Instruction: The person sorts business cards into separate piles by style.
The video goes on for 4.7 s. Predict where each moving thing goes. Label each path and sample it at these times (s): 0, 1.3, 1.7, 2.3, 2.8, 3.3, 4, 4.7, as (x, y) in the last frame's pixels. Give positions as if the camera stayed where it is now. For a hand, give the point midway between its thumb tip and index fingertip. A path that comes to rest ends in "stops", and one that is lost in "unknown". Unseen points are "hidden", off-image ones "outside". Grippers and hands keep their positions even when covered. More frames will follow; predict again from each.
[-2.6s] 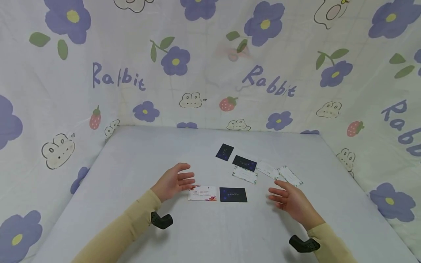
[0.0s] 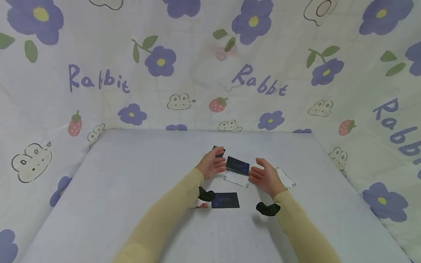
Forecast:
dark navy business card: (237, 166) (234, 189) (227, 193) (225, 197) (225, 198) (225, 200) stops
left hand: (226, 148) (217, 172) (210, 177) (208, 180) (208, 181) (209, 183) (202, 176) (186, 169)
right hand: (257, 157) (255, 174) (248, 176) (244, 178) (244, 180) (244, 181) (248, 180) (254, 178)

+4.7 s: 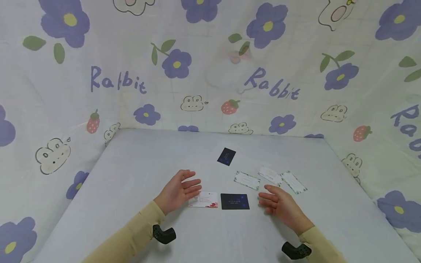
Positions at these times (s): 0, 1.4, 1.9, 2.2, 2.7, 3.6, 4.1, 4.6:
dark navy business card: (227, 156) (227, 156) (227, 156) (225, 157) (223, 159) (226, 161) (227, 163) (228, 165)
left hand: (197, 169) (213, 159) (213, 155) stops
right hand: (265, 181) (241, 147) (231, 138) (229, 140) (227, 141) (232, 146) (235, 147) (242, 149)

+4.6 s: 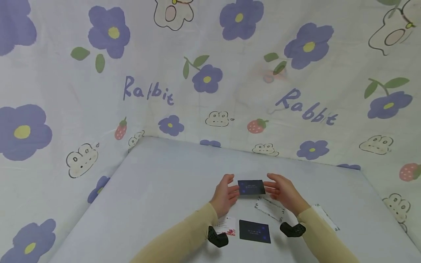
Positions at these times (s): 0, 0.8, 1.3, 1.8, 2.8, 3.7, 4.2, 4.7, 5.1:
dark navy business card: (251, 187) (260, 216) (261, 227) (259, 229) stops
left hand: (235, 173) (242, 193) (244, 204) (243, 204) (241, 207) (238, 201) (219, 186) (216, 185) (220, 183)
right hand: (266, 170) (279, 197) (281, 208) (280, 210) (277, 209) (283, 210) (307, 217) (315, 222) (315, 224)

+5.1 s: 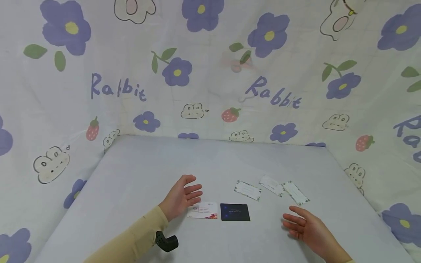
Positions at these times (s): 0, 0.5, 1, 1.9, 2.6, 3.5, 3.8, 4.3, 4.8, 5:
white card with green leafy border: (247, 190) (247, 190) (247, 190) (247, 189) (252, 195) (264, 209) (266, 210) stops
left hand: (199, 173) (209, 167) (226, 166) (236, 168) (238, 173) (246, 188) (248, 188) (251, 189) stops
right hand: (287, 200) (285, 192) (274, 182) (267, 180) (272, 182) (283, 192) (285, 193) stops

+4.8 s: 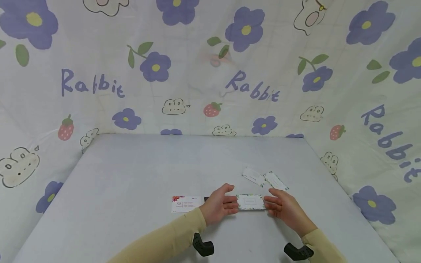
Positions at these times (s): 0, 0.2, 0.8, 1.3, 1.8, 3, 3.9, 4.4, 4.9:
left hand: (234, 182) (235, 183) (235, 184) (221, 179) (192, 168) (204, 163) (240, 157) (275, 167) (279, 172)
right hand: (268, 184) (268, 185) (269, 186) (272, 186) (284, 188) (294, 194) (292, 189) (294, 182) (296, 182)

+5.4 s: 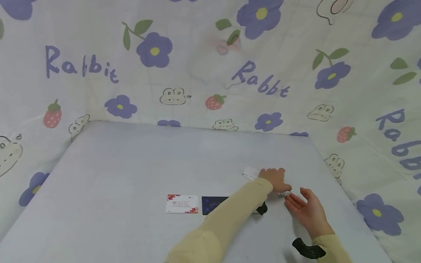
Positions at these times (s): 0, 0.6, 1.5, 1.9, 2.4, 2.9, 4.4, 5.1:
white card with green leafy border: (284, 194) (282, 193) (277, 187) (266, 185) (254, 195) (251, 203) stops
left hand: (283, 176) (284, 173) (276, 163) (263, 159) (241, 169) (236, 176) unknown
right hand: (297, 183) (297, 183) (294, 181) (283, 177) (272, 178) (266, 183) (265, 184) (278, 187)

